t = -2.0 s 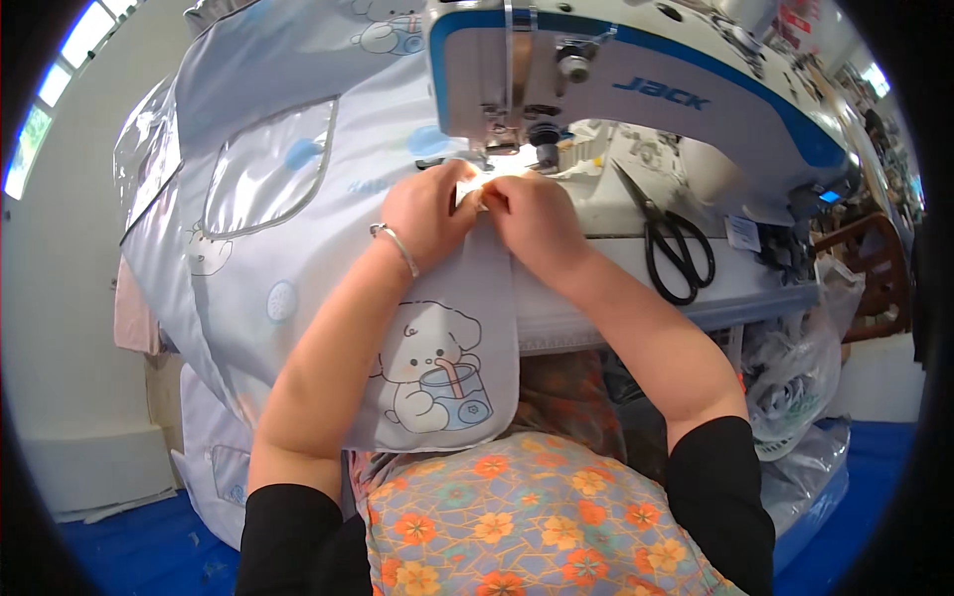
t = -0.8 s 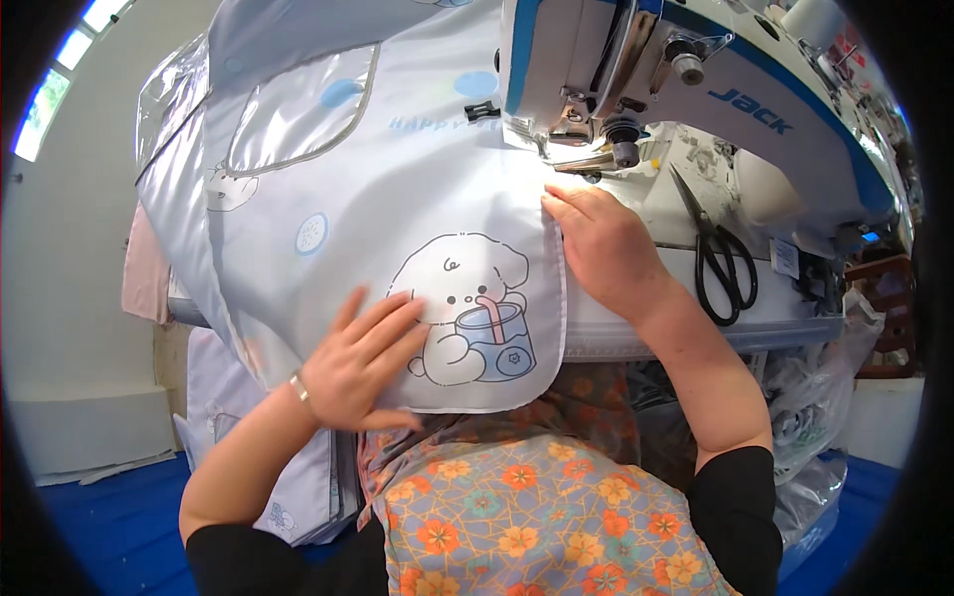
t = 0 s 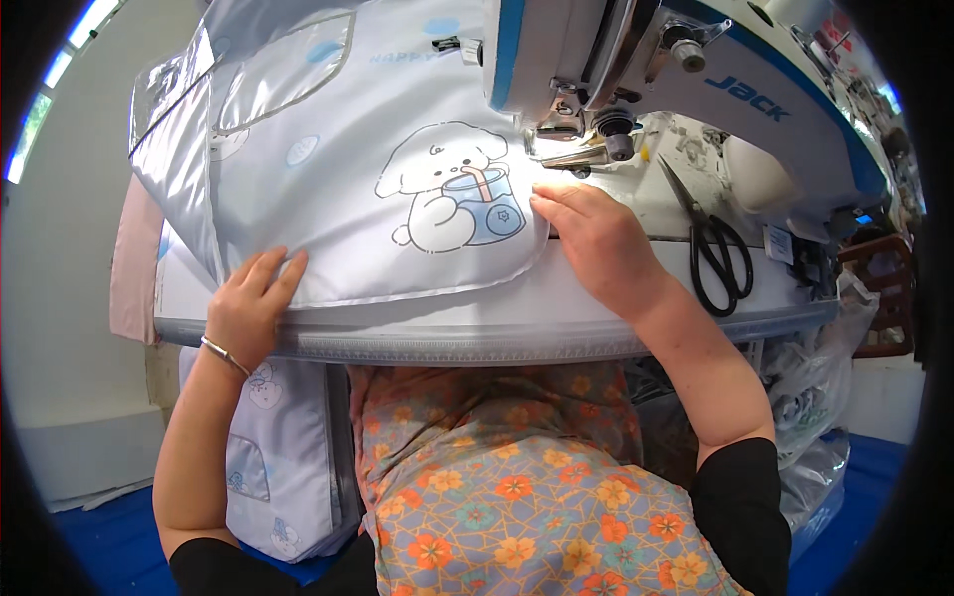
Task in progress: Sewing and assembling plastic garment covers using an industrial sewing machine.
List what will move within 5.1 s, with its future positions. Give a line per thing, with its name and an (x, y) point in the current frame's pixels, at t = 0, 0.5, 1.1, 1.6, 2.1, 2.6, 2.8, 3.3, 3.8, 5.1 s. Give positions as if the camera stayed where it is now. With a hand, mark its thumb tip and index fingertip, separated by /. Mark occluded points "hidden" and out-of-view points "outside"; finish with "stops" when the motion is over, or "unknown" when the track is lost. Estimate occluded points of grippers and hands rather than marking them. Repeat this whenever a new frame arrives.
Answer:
pale blue puppy-print cover with clear plastic panel and gray trim: (328, 149) (307, 151) (337, 143) (337, 63) (346, 74) (277, 82) (265, 129) (317, 177) (276, 268) (296, 237)
left hand: (274, 289)/(301, 256) (299, 326)/(311, 284) (509, 385)/(508, 373) (532, 312)/(526, 300) (300, 149)/(291, 131) (100, 332)/(108, 338) (281, 585)/(286, 573) (271, 311)/(288, 297) (124, 399)/(129, 378) (104, 339)/(117, 329)
right hand: (565, 222)/(537, 200) (548, 214)/(526, 187) (563, 214)/(537, 181) (546, 318)/(537, 294) (528, 338)/(520, 327) (500, 363)/(483, 335) (496, 462)/(476, 442) (576, 490)/(550, 476) (491, 497)/(465, 476) (538, 296)/(521, 259)

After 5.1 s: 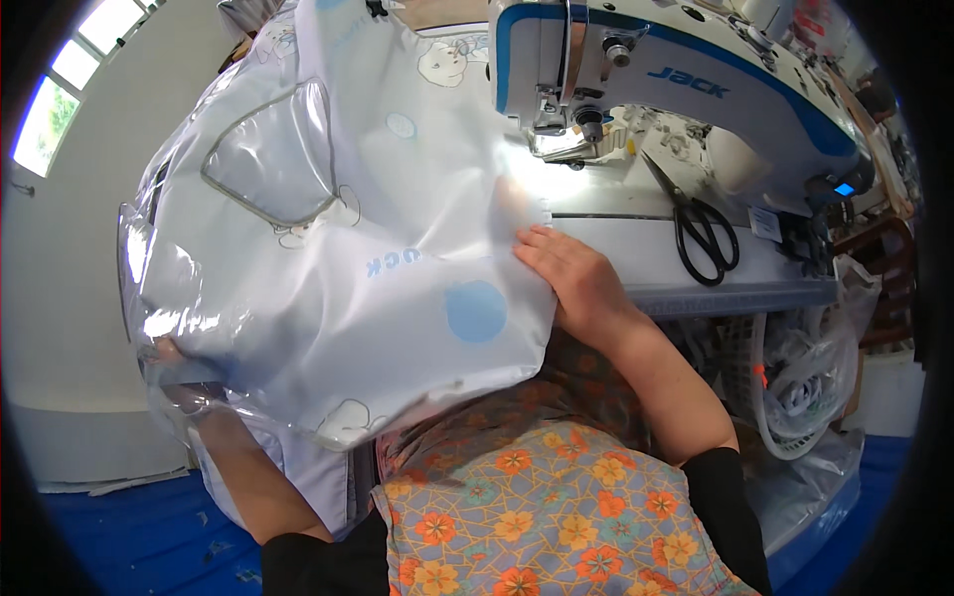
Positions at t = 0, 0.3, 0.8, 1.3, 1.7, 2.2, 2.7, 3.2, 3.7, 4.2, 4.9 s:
pale blue puppy-print cover with clear plastic panel and gray trim: (335, 238) (334, 204) (336, 172) (316, 187) (303, 167) (327, 202) (322, 167) (319, 166) (329, 174) (331, 160) (329, 148)
left hand: (157, 329)/(168, 322) (174, 302)/(183, 296) (217, 268)/(230, 257) (278, 307)/(271, 293) (270, 282)/(268, 273) (262, 282)/(267, 273) (299, 263)/(288, 247) (508, 208)/(534, 187) (525, 214)/(535, 196) (530, 205)/(522, 194) (501, 249)/(514, 216)
right hand: (538, 281)/(521, 250) (542, 265)/(518, 233) (543, 236)/(518, 211) (437, 218)/(440, 213) (371, 321)/(356, 317) (487, 412)/(482, 404) (493, 329)/(491, 322) (457, 303)/(449, 297) (510, 353)/(495, 349) (524, 316)/(519, 309) (532, 270)/(530, 263)

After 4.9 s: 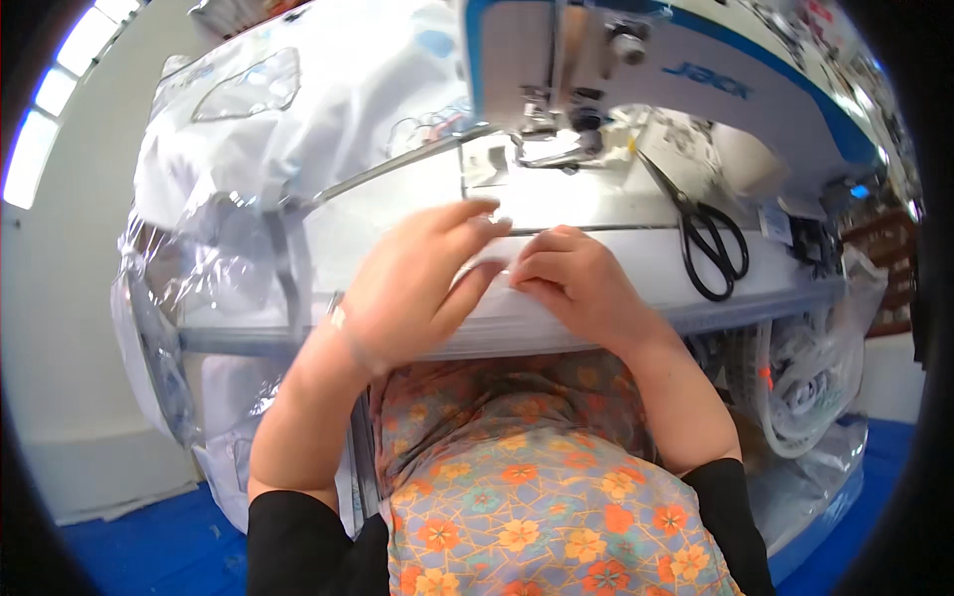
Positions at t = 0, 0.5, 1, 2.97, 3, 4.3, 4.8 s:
pale blue puppy-print cover with clear plastic panel and gray trim: (291, 171) (216, 231) (212, 327) (256, 241) (252, 244) (261, 338) (260, 288)
left hand: (488, 276)/(501, 235) (398, 408)/(420, 393) (124, 380)/(109, 321) (166, 261)/(159, 227) (192, 275)/(187, 238) (136, 363)/(147, 311) (188, 316)/(203, 273)
right hand: (524, 291)/(521, 284) (283, 297)/(283, 280) (499, 535)/(476, 534) (493, 220)/(484, 208) (475, 235)/(467, 222) (515, 491)/(511, 482) (498, 422)/(482, 404)

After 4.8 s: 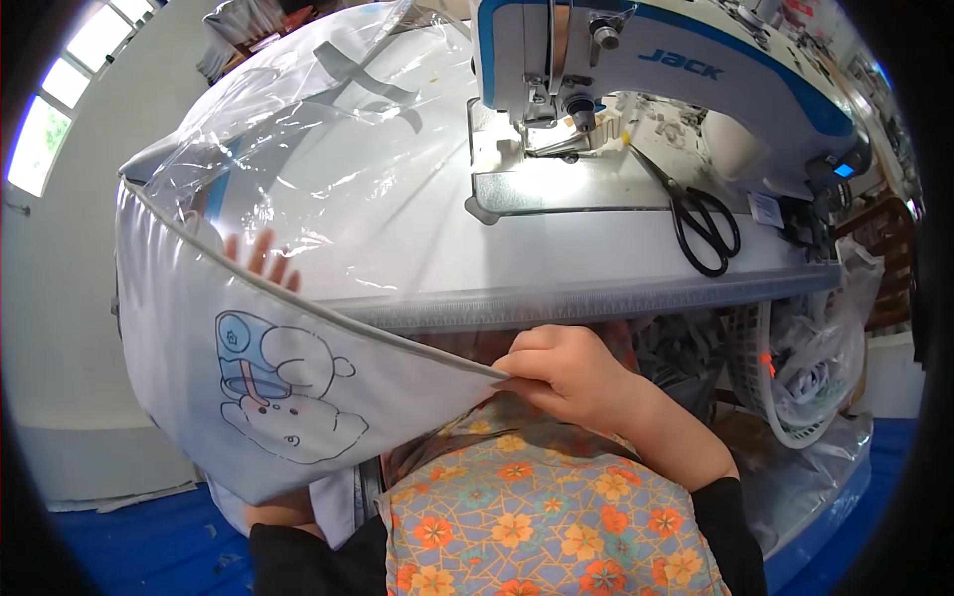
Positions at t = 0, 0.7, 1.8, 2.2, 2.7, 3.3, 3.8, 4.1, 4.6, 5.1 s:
pale blue puppy-print cover with clear plastic panel and gray trim: (283, 253) (291, 205) (293, 225) (300, 209) (311, 185) (298, 174) (271, 185) (269, 181) (277, 183) (252, 188)
black scissors: (690, 209) (690, 209) (690, 209) (690, 209) (690, 209) (686, 210) (644, 243) (535, 211) (517, 200) (692, 252)
left hand: (206, 284)/(224, 246) (395, 386)/(407, 369) (503, 287)/(517, 247) (515, 242)/(523, 205) (523, 205)/(521, 198) (493, 186)/(507, 179) (479, 153)/(501, 145) (479, 160)/(498, 148) (490, 164)/(494, 161) (497, 169)/(503, 161)
right hand: (506, 391)/(491, 371) (544, 279)/(530, 266) (552, 234)/(530, 210) (546, 202)/(528, 178) (577, 143)/(576, 127) (706, 228)/(709, 207) (663, 261)/(631, 235) (559, 186)/(522, 217) (538, 176)/(509, 199) (700, 288)/(706, 246)

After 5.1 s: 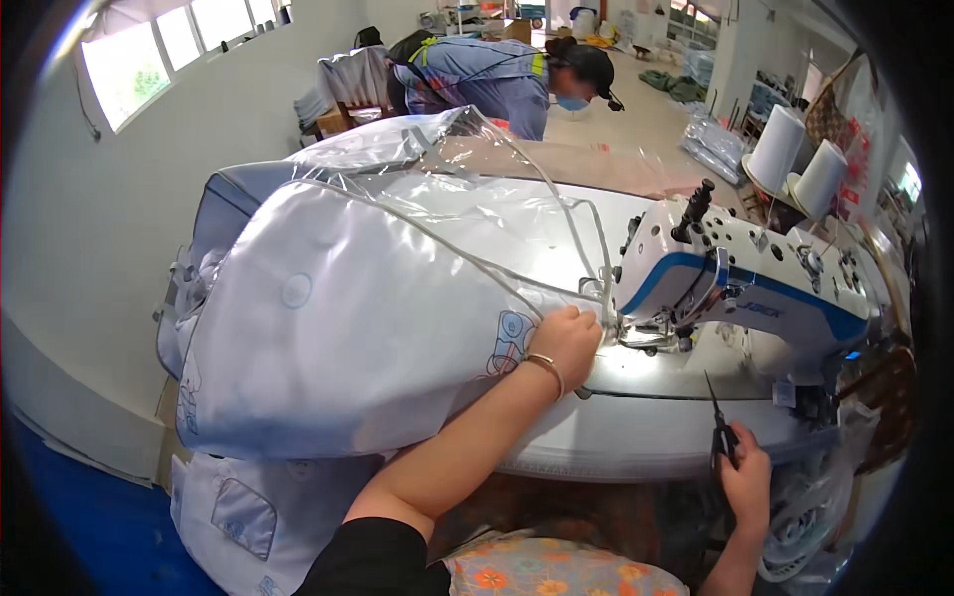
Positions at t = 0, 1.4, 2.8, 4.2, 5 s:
pale blue puppy-print cover with clear plastic panel and gray trim: (358, 283) (403, 290) (373, 322) (356, 310) (333, 330)
black scissors: (721, 432) (731, 398) stops
left hand: (585, 342)/(591, 337) (562, 326)/(568, 308) (577, 378)/(585, 367) (513, 327)/(519, 323) (269, 482)/(298, 444)
right hand: (720, 458)/(731, 425) (745, 422)/(749, 412) (619, 445)/(615, 428) (601, 396)/(594, 378) (569, 391)/(549, 372)

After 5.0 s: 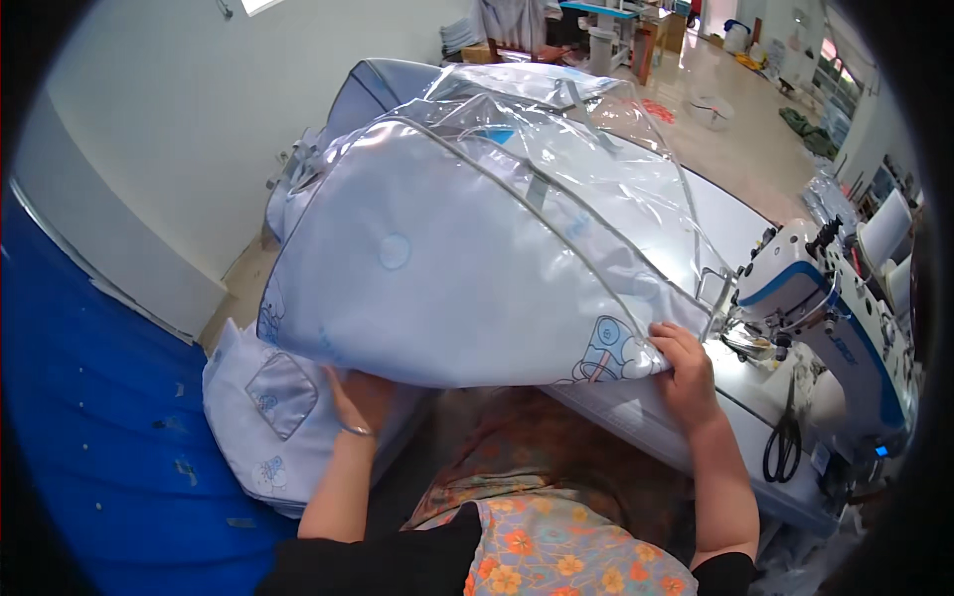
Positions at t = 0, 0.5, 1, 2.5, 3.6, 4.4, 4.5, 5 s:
pale blue puppy-print cover with clear plastic panel and gray trim: (470, 231) (466, 226) (452, 232) (666, 78) hidden hidden hidden hidden
pale blue cartoon-print cover with clear pocket and raw edge: (291, 410) (291, 410) (291, 410) (291, 410) (314, 394) (491, 162) (528, 188) (555, 244)
left hand: (338, 362)/(381, 334) (342, 328)/(364, 301) (331, 330)/(349, 302) (503, 212)/(520, 193) (391, 422)/(383, 404) (674, 186)/(681, 200) (692, 266)/(679, 262) (676, 270)/(676, 249)
right hand: (663, 366)/(654, 340) (666, 362)/(657, 344) (664, 356)/(658, 342) (653, 215)/(669, 197) (641, 424)/(610, 370) (550, 372)/(546, 362) (614, 379)/(602, 371) outside

